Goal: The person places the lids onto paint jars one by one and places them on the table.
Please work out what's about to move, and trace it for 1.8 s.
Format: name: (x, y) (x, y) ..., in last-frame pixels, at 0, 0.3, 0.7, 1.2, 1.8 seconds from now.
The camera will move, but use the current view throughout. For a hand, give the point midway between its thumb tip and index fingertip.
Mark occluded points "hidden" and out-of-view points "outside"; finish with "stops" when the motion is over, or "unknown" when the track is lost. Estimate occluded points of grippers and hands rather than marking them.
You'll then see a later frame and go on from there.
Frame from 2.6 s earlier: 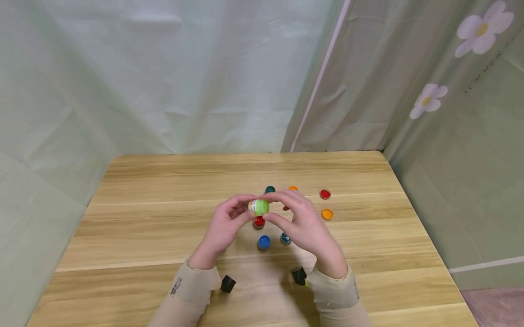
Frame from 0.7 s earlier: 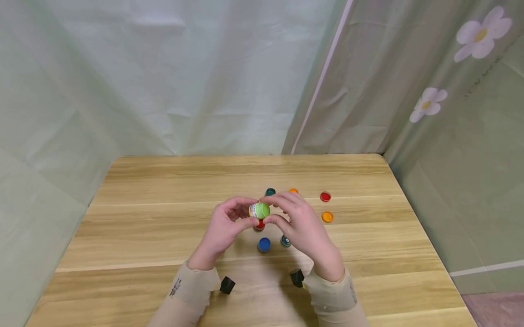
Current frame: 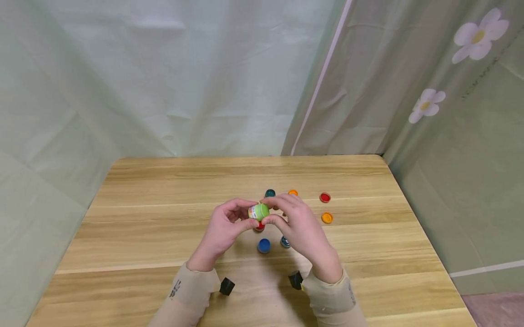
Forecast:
light green paint jar: (255, 213) (254, 213) (253, 212) (249, 212) (216, 209)
light green jar lid: (262, 212) (262, 212) (261, 211) (256, 210) (218, 205)
left hand: (249, 214) (249, 214) (249, 214) (242, 214) (212, 209)
right hand: (252, 214) (253, 214) (252, 213) (247, 212) (264, 215)

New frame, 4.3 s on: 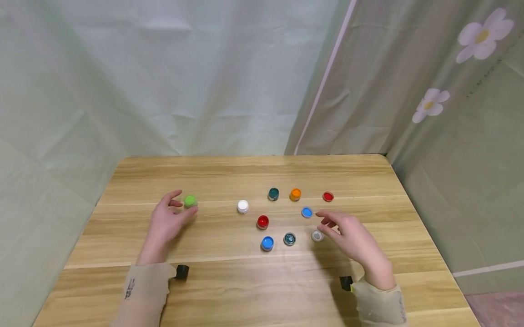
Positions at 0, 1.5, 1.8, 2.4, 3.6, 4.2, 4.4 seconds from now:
white paint jar: (242, 207) (243, 206) (242, 206) (241, 194) (241, 194) (244, 193) hidden
white jar lid: (317, 236) (317, 236) (317, 236) (316, 236) (317, 235) (300, 214) hidden
left hand: (178, 199) (235, 208) (233, 208) (235, 196) stops
right hand: (309, 221) (312, 231) (311, 230) (305, 230) (304, 235) (287, 215) unknown

